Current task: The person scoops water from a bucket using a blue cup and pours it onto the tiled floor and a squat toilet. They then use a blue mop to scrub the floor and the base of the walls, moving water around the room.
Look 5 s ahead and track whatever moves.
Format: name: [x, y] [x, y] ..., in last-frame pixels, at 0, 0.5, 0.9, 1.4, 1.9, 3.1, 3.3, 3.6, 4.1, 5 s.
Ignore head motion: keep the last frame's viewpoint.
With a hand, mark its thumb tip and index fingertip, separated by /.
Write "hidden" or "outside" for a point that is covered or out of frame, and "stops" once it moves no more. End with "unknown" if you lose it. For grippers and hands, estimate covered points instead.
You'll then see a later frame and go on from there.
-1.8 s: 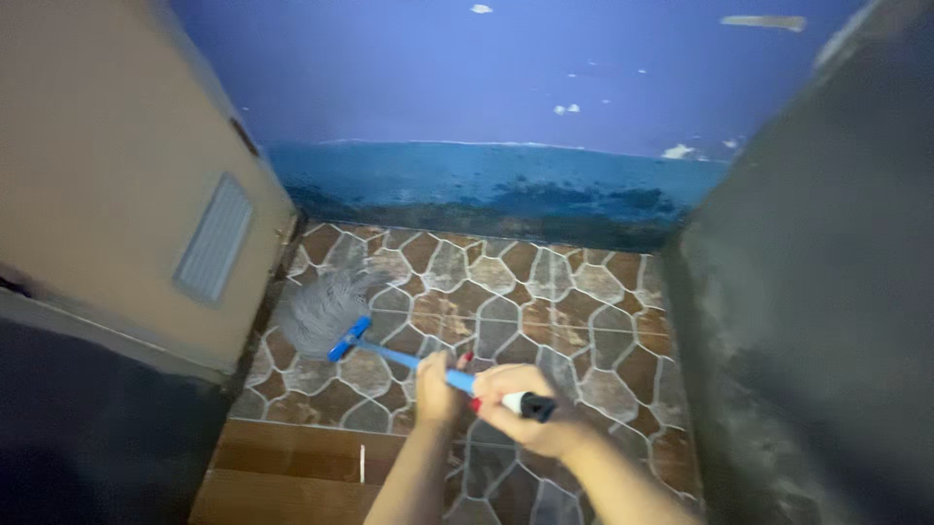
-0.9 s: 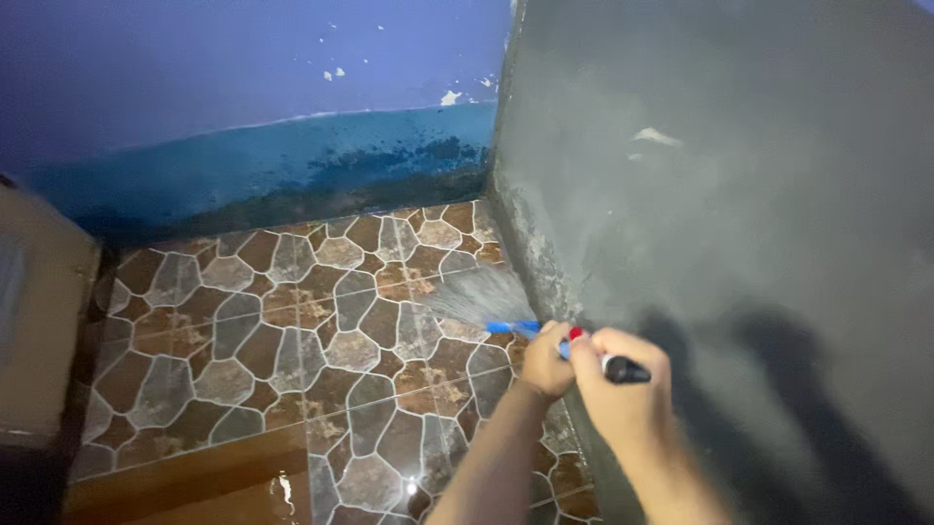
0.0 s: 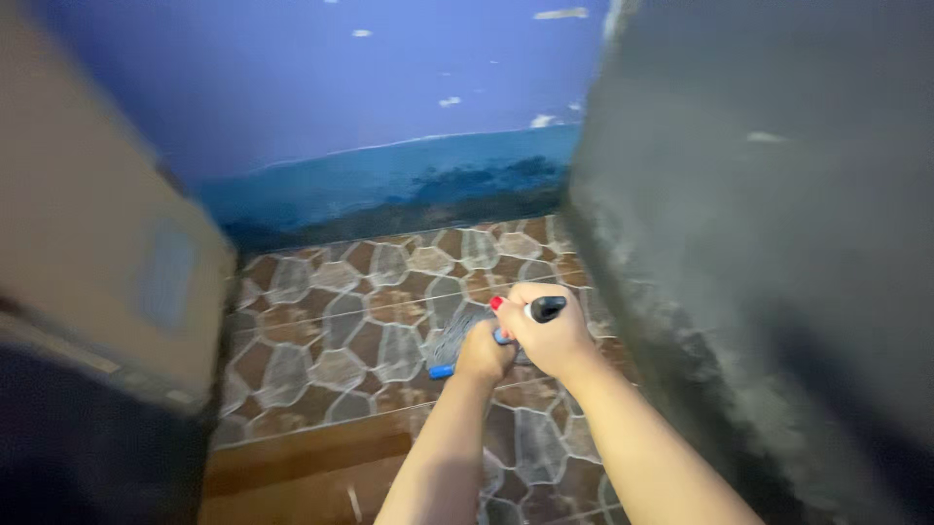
blue-handled string mop: [474, 347] [233, 477] [323, 508] [605, 475] [725, 524] outside outside [531, 489] [698, 419] [625, 242]
left hand: [514, 340]/[511, 340] [321, 448]/[310, 455] [398, 489]/[387, 496] [676, 460]/[669, 450] outside outside outside [566, 457]/[553, 461] [731, 466]/[719, 450] [592, 334]/[591, 292]
right hand: [503, 309]/[510, 328] [293, 482]/[300, 493] outside [755, 480]/[752, 492] outside outside outside outside [805, 494]/[801, 494] [651, 279]/[651, 279]

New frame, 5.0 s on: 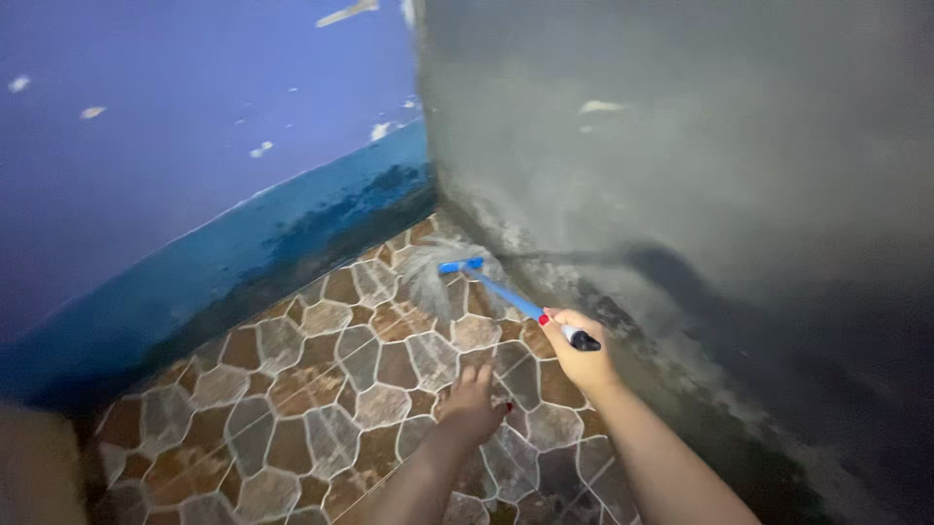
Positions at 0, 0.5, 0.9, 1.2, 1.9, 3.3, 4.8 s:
blue-handled string mop: [505, 293] outside outside outside outside outside outside
left hand: [512, 412]/[492, 358] outside outside outside outside outside outside
right hand: [546, 326]/[546, 325] outside outside outside outside outside outside

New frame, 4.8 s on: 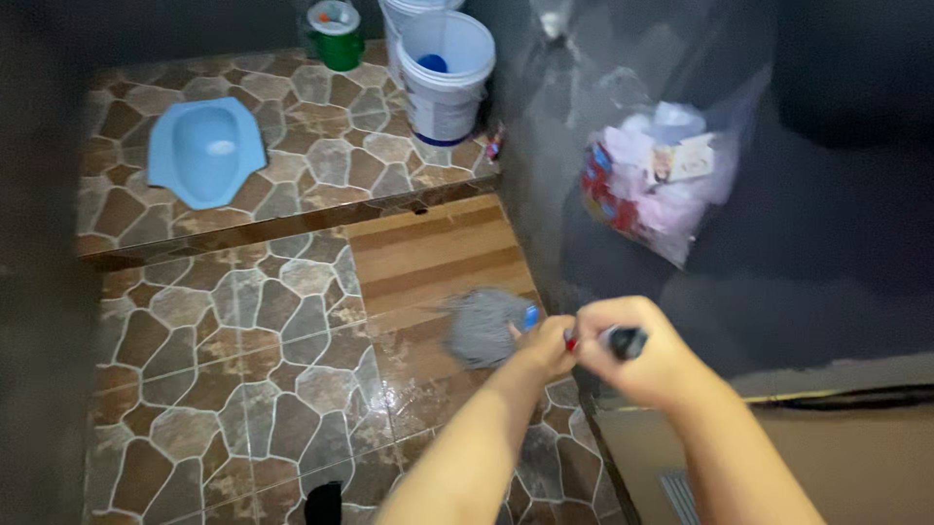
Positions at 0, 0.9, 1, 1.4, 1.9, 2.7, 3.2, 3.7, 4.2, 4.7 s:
blue-handled string mop: [531, 324] [119, 429] [22, 444] outside outside outside outside outside [260, 4] outside
left hand: [586, 348]/[581, 339] [246, 432]/[244, 424] [159, 439]/[152, 433] [45, 410]/[42, 397] [153, 173]/[156, 177] [301, 46]/[298, 44] outside [300, 18]/[299, 14] [326, 76]/[322, 77] [268, 30]/[266, 30]
right hand: [583, 354]/[594, 356] [152, 473]/[189, 471] [37, 496]/[62, 485] outside outside outside outside outside [162, 19]/outside outside

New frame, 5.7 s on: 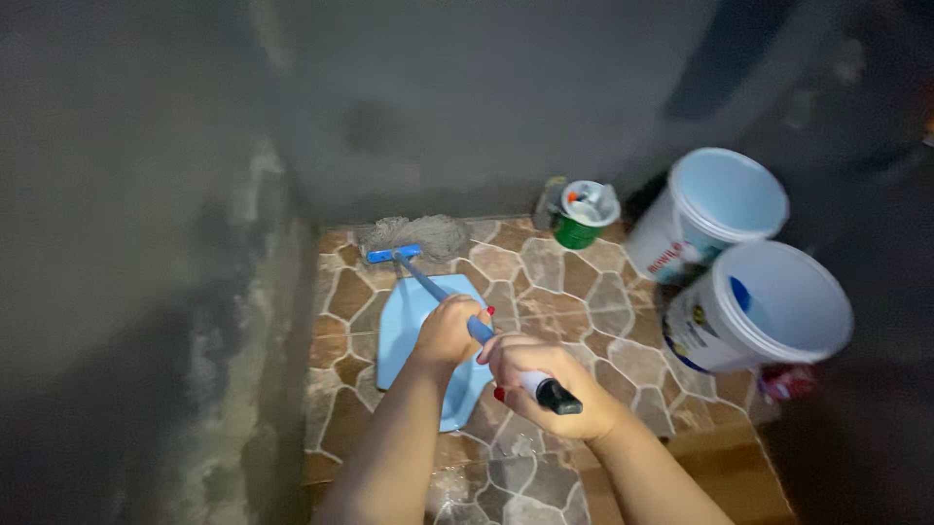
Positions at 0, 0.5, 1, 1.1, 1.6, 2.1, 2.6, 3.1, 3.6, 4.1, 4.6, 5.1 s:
blue-handled string mop: [445, 299] [386, 374] outside outside outside outside outside outside outside outside hidden hidden
left hand: [489, 325]/[476, 326] [441, 394]/[433, 401] outside outside outside outside outside outside outside outside unknown
right hand: [504, 396]/[520, 392] outside/[477, 524] outside outside unknown

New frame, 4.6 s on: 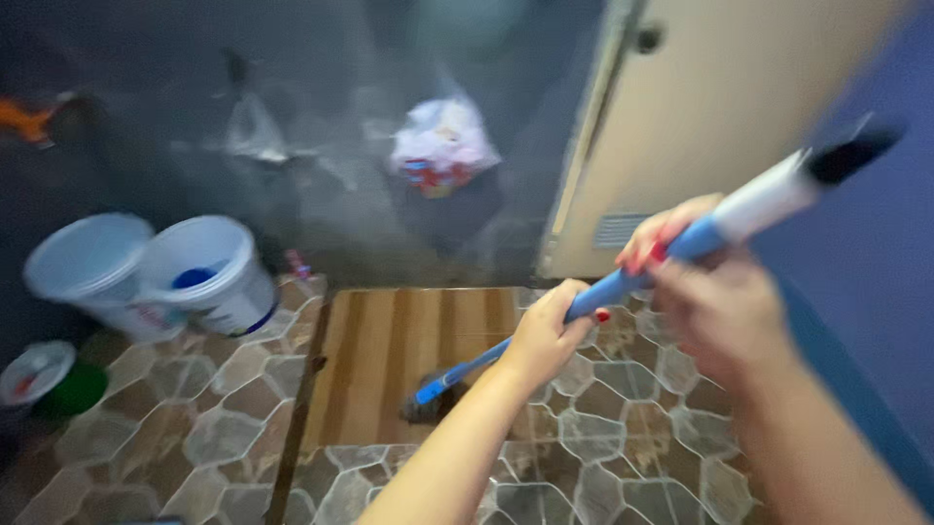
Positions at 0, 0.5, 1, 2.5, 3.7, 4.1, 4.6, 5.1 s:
blue-handled string mop: [562, 316] outside hidden hidden hidden outside stops
left hand: [592, 317]/[591, 300] outside unknown

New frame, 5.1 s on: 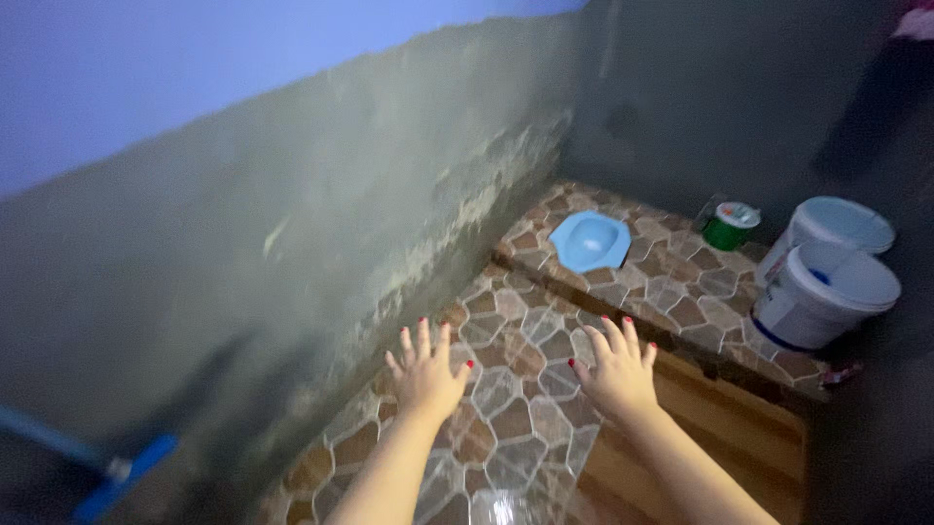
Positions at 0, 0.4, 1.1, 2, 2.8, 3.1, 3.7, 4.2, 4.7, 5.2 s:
left hand: [468, 366]/[443, 321] [394, 499]/[359, 460] outside/[263, 510] [469, 446]/[430, 405] [541, 340]/[522, 290] [514, 315]/[503, 267] [517, 326]/[519, 277] [530, 342]/[530, 291] [579, 424]/[587, 364] [621, 508]/[658, 455]
right hand: [573, 365]/[589, 326] [501, 462]/[512, 417] [400, 476]/[407, 429] [533, 427]/[544, 386] [591, 349]/[620, 321] [565, 333]/[596, 307] [573, 358]/[607, 340] [579, 375]/[614, 355] [634, 479]/[681, 466] outside

